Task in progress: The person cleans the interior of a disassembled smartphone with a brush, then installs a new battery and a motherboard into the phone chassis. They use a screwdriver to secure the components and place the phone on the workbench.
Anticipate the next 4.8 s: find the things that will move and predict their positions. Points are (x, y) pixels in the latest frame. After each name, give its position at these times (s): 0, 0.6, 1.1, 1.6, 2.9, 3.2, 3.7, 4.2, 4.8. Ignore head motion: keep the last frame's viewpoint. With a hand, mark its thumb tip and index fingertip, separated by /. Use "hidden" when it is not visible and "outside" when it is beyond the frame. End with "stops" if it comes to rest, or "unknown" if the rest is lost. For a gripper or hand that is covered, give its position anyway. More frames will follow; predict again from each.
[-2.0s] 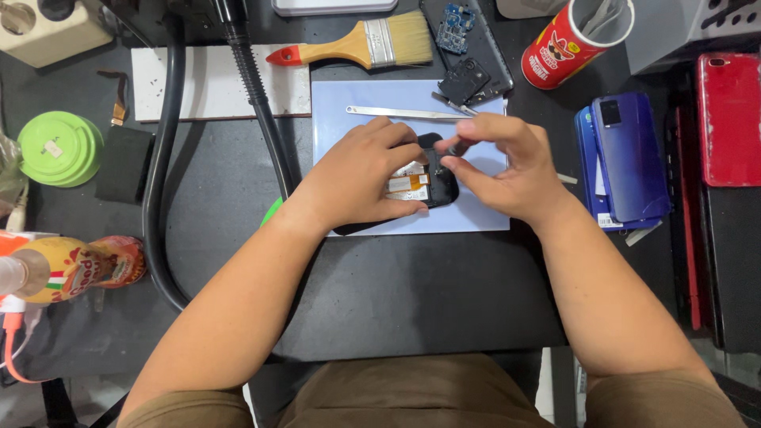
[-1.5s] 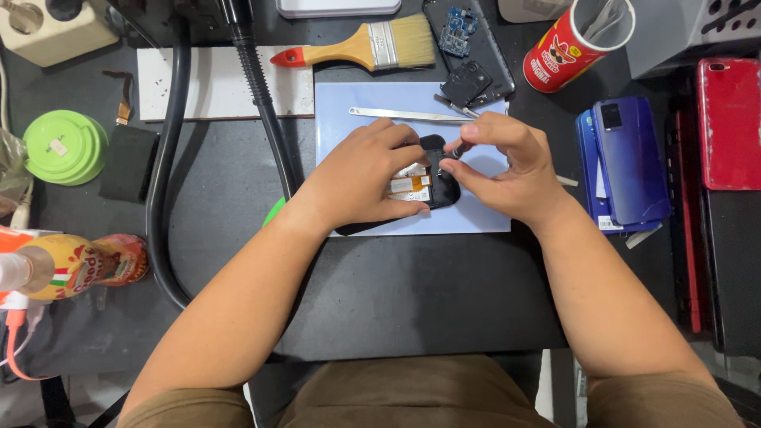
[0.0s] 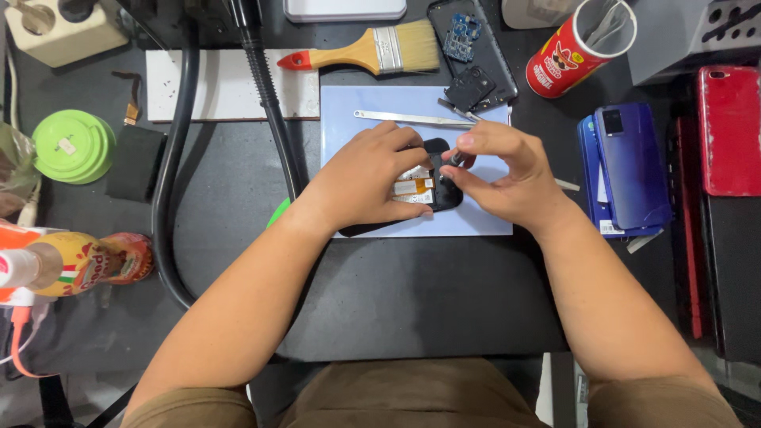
opened smartphone chassis with battery: (414, 187) (413, 185) (403, 188) (396, 183) (396, 183) (396, 183) (396, 183) (403, 174) (406, 183)
precision screwdriver with red cap: (457, 158) (453, 155) (481, 114) (477, 112) (480, 107) (477, 108) (477, 117) stops
left hand: (425, 217)/(424, 168) (421, 215)/(424, 166) (432, 189)/(423, 145) (423, 144)/(414, 136) (418, 141)/(410, 135) (416, 140)/(407, 135) (416, 143)/(408, 137) (436, 180)/(421, 140) (428, 153)/(423, 149)
right hand: (446, 173)/(461, 140) (444, 174)/(457, 138) (468, 135)/(523, 70) (462, 129)/(515, 79) (465, 122)/(523, 78) (465, 121)/(524, 76) (459, 135)/(521, 98) (465, 134)/(521, 94) (466, 127)/(522, 86)

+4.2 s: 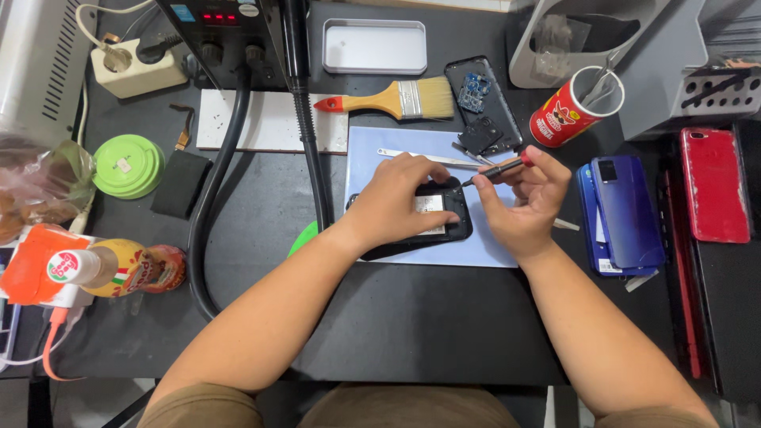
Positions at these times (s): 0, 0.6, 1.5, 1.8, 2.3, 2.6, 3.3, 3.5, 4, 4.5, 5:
opened smartphone chassis with battery: (423, 214) (425, 223) (431, 216) (423, 220) (425, 223) (428, 232) (424, 214) (419, 214) (412, 227) stops
precision screwdriver with red cap: (497, 170) (495, 167) (511, 160) (513, 160) (510, 160) (516, 159) (478, 189) (469, 192) (483, 167) (484, 159) (484, 159)
left hand: (452, 221)/(440, 185) (445, 197)/(440, 193) (437, 245)/(435, 181) (441, 213)/(428, 189) (442, 197)/(438, 190) (448, 217)/(449, 208) (406, 186)/(408, 174) (399, 180)/(396, 171) (395, 180)/(389, 168) (426, 169)/(428, 164) (426, 166)/(429, 164)
right hand: (478, 182)/(529, 152) (480, 176)/(529, 146) (493, 167)/(550, 140) (495, 164)/(554, 137) (494, 166)/(552, 139) (502, 163)/(563, 138) (470, 196)/(490, 147) (467, 197)/(482, 152) (481, 169)/(512, 131) (473, 162)/(515, 118) (474, 164)/(515, 121)

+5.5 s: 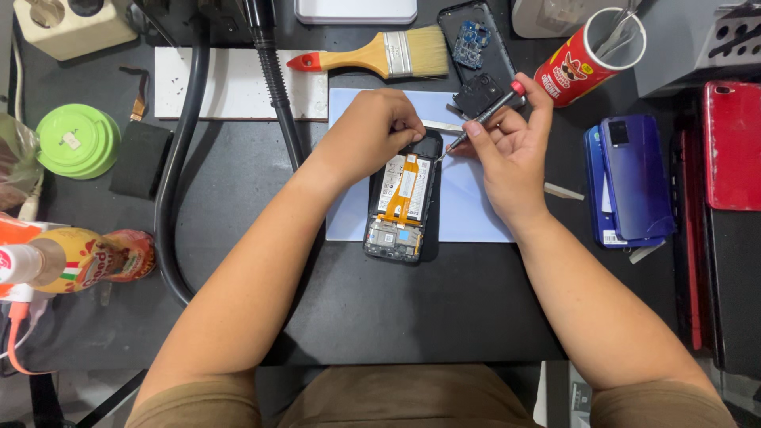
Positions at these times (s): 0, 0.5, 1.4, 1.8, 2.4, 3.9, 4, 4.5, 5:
precision screwdriver with red cap: (483, 120) (504, 109) stops
left hand: (419, 134)/(420, 130) (419, 134)/(415, 132) (415, 143)/(422, 137) (413, 144)/(419, 133) (411, 152)/(423, 137) (413, 147)/(418, 138) (411, 150)/(422, 138) (410, 148)/(416, 136) (425, 137)/(417, 129)
right hand: (471, 124)/(518, 74) (497, 109)/(560, 68) (499, 111)/(563, 72) stops

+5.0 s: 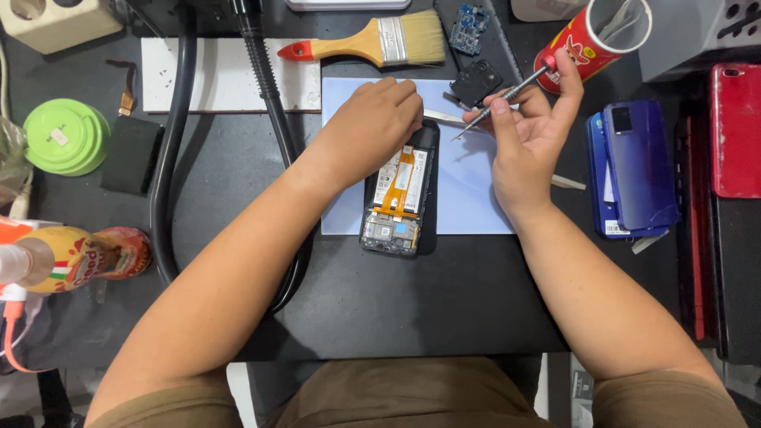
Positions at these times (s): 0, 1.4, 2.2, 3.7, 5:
precision screwdriver with red cap: (503, 100) (503, 98) (471, 79) (436, 97) (429, 100)
right hand: (495, 101)/(558, 60) (495, 101)/(559, 59) (456, 83)/(520, 34) (436, 109)/(453, 70) (424, 115)/(436, 78)

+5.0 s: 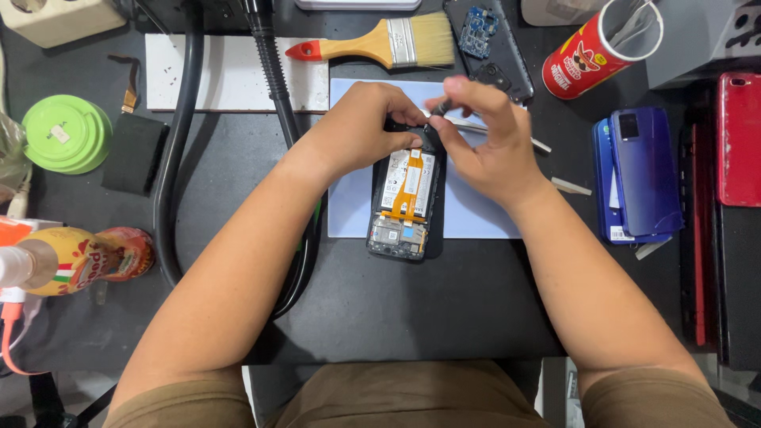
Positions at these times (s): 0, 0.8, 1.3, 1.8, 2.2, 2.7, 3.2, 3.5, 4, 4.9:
opened smartphone chassis with battery: (405, 190) (407, 190) (407, 189) (407, 190) (408, 190) (407, 191) (432, 188) (430, 202) (404, 202) (417, 214)
precision screwdriver with red cap: (442, 108) (442, 108) (449, 106) (445, 107) (444, 109) (451, 107) (527, 59) (480, 111) (448, 152) (456, 131)
left hand: (421, 144)/(422, 119) (422, 146)/(422, 121) (422, 146)/(422, 121) (422, 148)/(421, 123) (420, 147)/(421, 124) (421, 146)/(422, 120) (450, 220)/(421, 122) (404, 227)/(455, 150) (376, 228)/(382, 146) (381, 249)/(388, 162)
right hand: (435, 122)/(452, 86) (436, 120)/(454, 85) (437, 115)/(461, 86) (434, 120)/(459, 83) (432, 121)/(458, 86) (440, 123)/(471, 74) (515, 86)/(534, 47) (490, 149)/(483, 114) (463, 170)/(449, 155) (448, 254)/(446, 195)

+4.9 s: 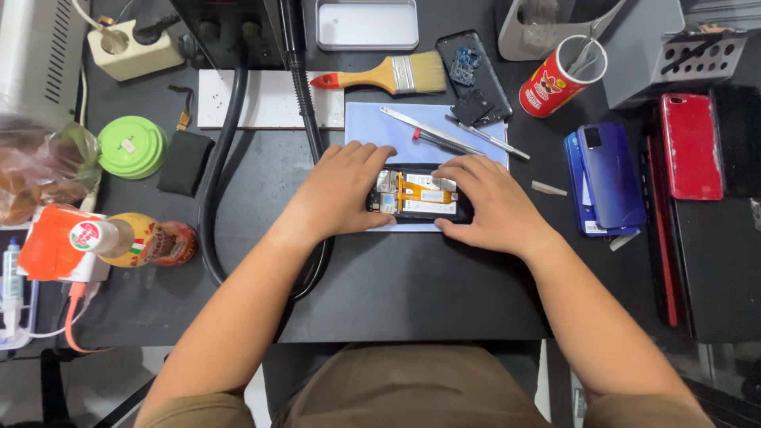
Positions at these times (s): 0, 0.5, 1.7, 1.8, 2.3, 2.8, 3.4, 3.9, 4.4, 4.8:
opened smartphone chassis with battery: (416, 194) (412, 181) (417, 172) (412, 176) (410, 180) (412, 170) (409, 175) (400, 169) (409, 166) (416, 170)
blue phone motherboard: (464, 65) (464, 65) (464, 65) (464, 65) (462, 56) (467, 47) (470, 119) (468, 119) (454, 129) (444, 128)
left hand: (388, 223)/(393, 152) (381, 205)/(383, 138) (407, 175)/(399, 160) (400, 175)/(395, 151) (405, 183)/(387, 140) (414, 215)/(391, 144) (411, 210)/(390, 133) (415, 172)/(407, 144) (410, 174)/(406, 140) (413, 196)/(413, 146)
right hand: (442, 227)/(438, 178) (431, 225)/(435, 158) (428, 175)/(455, 139) (450, 157)/(461, 140) (447, 53)/(471, 45) (450, 42)/(472, 5) (460, 123)/(463, 118) (473, 127)/(486, 109) (465, 137)/(486, 110) (460, 136)/(474, 115)

